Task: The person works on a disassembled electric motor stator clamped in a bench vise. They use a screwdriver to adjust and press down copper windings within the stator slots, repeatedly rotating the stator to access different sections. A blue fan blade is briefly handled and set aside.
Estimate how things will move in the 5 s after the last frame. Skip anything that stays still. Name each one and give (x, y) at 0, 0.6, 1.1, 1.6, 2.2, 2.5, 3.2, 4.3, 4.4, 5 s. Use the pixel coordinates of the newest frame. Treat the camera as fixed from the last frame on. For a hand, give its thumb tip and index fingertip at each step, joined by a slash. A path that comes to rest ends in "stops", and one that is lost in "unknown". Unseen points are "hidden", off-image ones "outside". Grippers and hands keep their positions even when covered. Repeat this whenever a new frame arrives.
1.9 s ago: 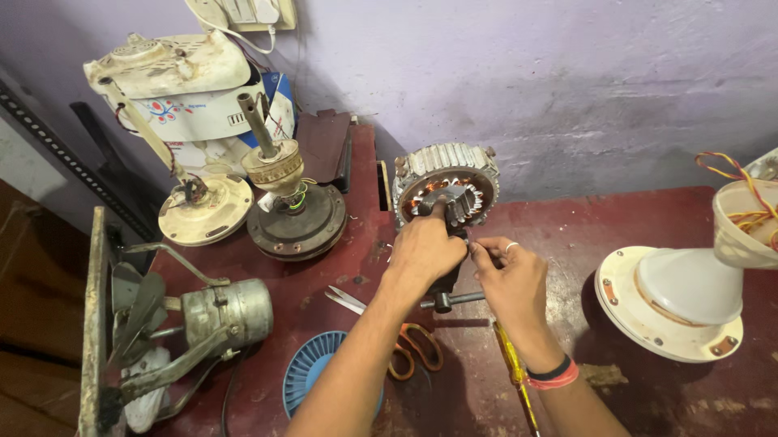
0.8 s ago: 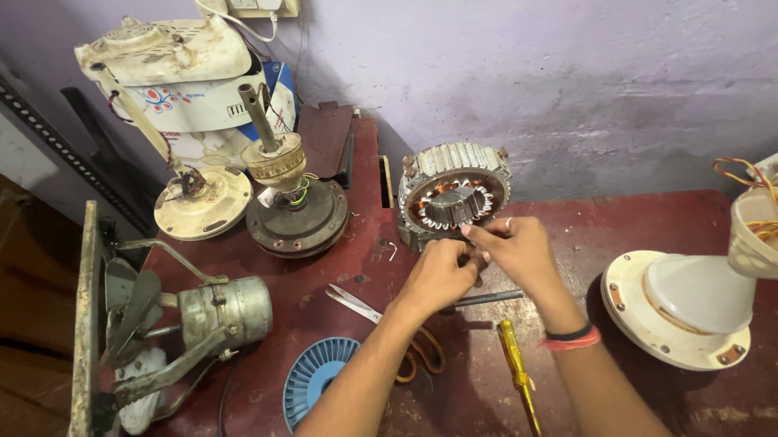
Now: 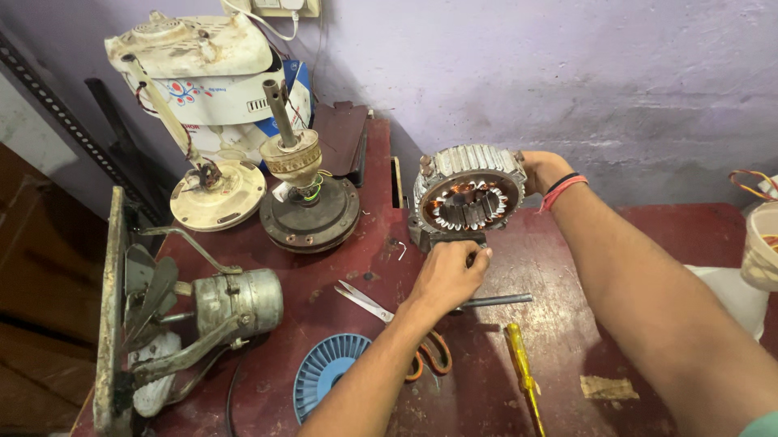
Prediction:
left hand: (489, 252)/(482, 260) (502, 264)/(493, 271) (493, 243)/(491, 263) (507, 262)/(496, 272) (510, 267)/(500, 276) (507, 272)/(502, 279) (509, 280)/(496, 294) (514, 291)/(508, 297) (518, 292)/(510, 299) (485, 258)/(494, 246)
right hand: (494, 167)/(493, 174) (502, 163)/(495, 167) (510, 159)/(494, 173) (493, 169)/(486, 180) (545, 165)/(497, 167) (535, 173)/(489, 169) (492, 218)/(488, 187) (481, 235)/(487, 185) (493, 233)/(507, 183) (503, 275)/(502, 268)

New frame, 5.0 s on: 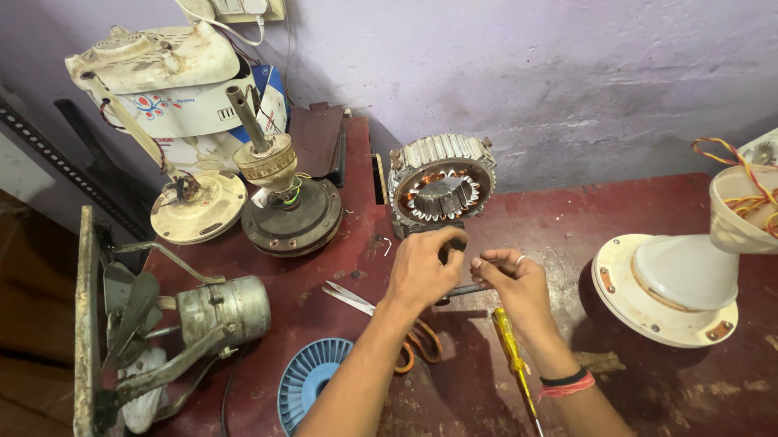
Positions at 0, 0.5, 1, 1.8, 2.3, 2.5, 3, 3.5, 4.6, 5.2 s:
left hand: (457, 248)/(466, 235) (455, 252)/(474, 230) (437, 235)/(446, 216) (427, 235)/(437, 201) (430, 239)/(435, 199) (428, 239)/(435, 198) (434, 248)/(430, 195) (436, 237)/(427, 193) (447, 233)/(442, 185) (451, 231)/(439, 231)
right hand: (481, 263)/(480, 256) (478, 294)/(483, 284) (471, 227)/(471, 221) (455, 225)/(465, 209) (460, 234)/(463, 224) (454, 224)/(456, 214) (454, 234)/(453, 233) (449, 214)/(448, 202) (459, 217)/(466, 216) (459, 216)/(463, 218)

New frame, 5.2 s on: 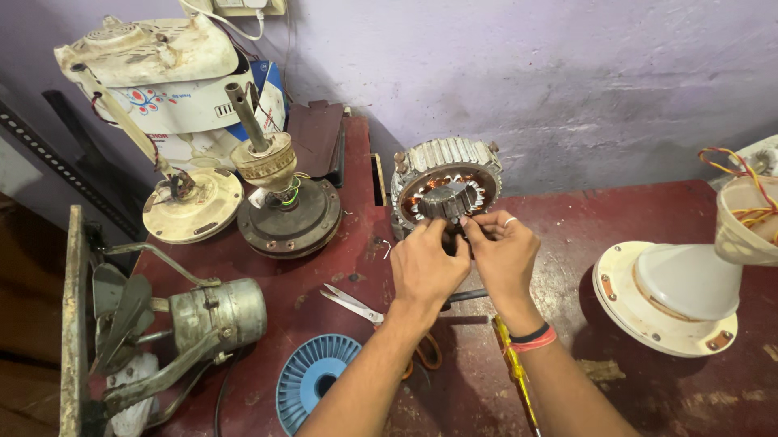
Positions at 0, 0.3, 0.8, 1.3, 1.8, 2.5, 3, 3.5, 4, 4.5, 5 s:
left hand: (460, 234)/(448, 233) (464, 241)/(457, 234) (463, 236)/(454, 240) (463, 235)/(454, 235) (464, 235)/(455, 234) (480, 244)/(472, 242) (479, 244)/(471, 244) (480, 243)/(470, 241) (470, 232)/(462, 233) stops
right hand: (467, 219)/(471, 221) (465, 217)/(470, 223) (531, 171)/(522, 177) (473, 160)/(467, 167) (477, 165)/(475, 170) (467, 165)/(462, 173) (474, 211)/(465, 175) (462, 224)/(458, 186) (490, 200)/(466, 176) (466, 162)/(459, 164) (466, 153)/(471, 167)

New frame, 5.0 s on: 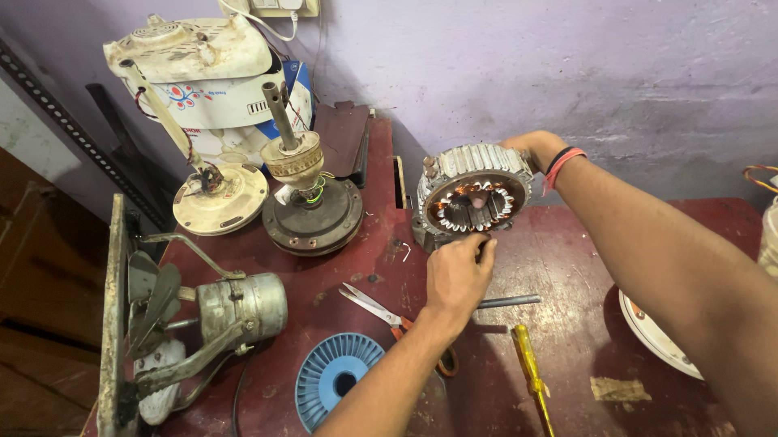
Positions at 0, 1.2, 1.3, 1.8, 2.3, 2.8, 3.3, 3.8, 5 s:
left hand: (494, 243)/(486, 242) (499, 249)/(492, 249) (498, 250)/(490, 249) (495, 249)/(488, 244) (497, 252)/(489, 252) (492, 245)/(484, 245) (486, 243)/(478, 222) (477, 241)/(468, 205) (459, 244)/(458, 232)
right hand: (491, 162)/(495, 175) (513, 165)/(498, 167) (532, 182)/(503, 173) (483, 227)/(481, 192) (484, 231)/(485, 196) (486, 233)/(483, 197) (490, 233)/(487, 198) (489, 236)/(486, 200) (538, 373)/(538, 374)

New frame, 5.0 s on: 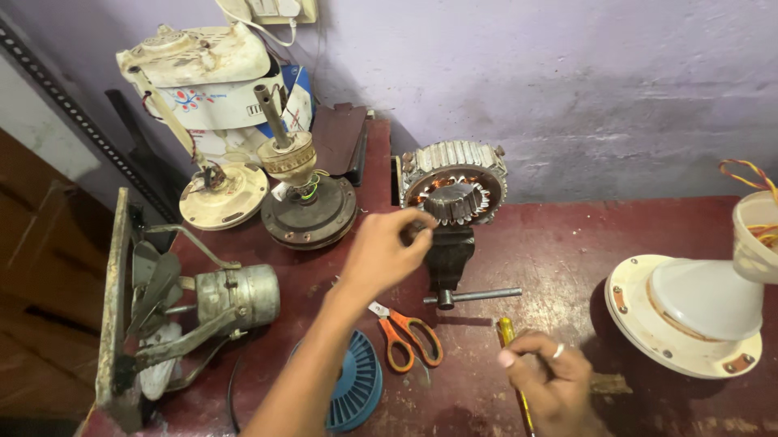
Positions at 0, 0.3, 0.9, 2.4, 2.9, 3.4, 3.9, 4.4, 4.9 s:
blue plastic wire spool: (337, 381) (339, 372) (441, 356) (237, 326) (358, 288) (342, 303) (248, 324) (314, 351) (307, 349)
left hand: (427, 233)/(429, 222) (364, 423)/(355, 303) (425, 413)/(415, 259) (216, 361)/(196, 273) (318, 312)/(337, 214) (330, 328)/(301, 227) (240, 342)/(215, 270) (355, 361)/(299, 298) (380, 348)/(333, 296)
right hand: (507, 359)/(508, 361) (460, 371)/(467, 370) (575, 327)/(470, 287) (604, 258)/(609, 262) (458, 330)/(483, 218) (596, 289)/(582, 296) (686, 309)/(682, 310) (589, 408)/(586, 401) (555, 230)/(563, 182)

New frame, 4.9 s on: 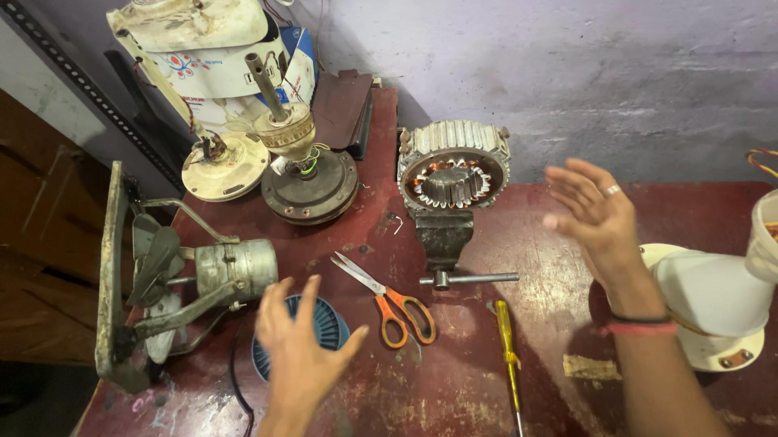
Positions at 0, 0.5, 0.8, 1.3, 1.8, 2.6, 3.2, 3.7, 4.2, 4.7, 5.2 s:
left hand: (362, 330)/(315, 277) (452, 234)/(454, 209) (462, 237)/(467, 222) (447, 219)/(451, 186) (447, 215)/(439, 176) (447, 222)/(460, 202) (442, 215)/(448, 199) (444, 222)/(450, 200) (441, 221)/(446, 204) (443, 217)/(446, 204) (442, 213)/(445, 204)
right hand: (552, 218)/(566, 166) (527, 137)/(473, 139) (524, 150)/(479, 144) (533, 157)/(488, 148) (535, 159)/(490, 153) (476, 194)/(474, 164) (463, 207)/(468, 169) (465, 207)/(470, 166) (467, 202)/(474, 164) (479, 203)/(475, 166) (478, 204)/(479, 155)

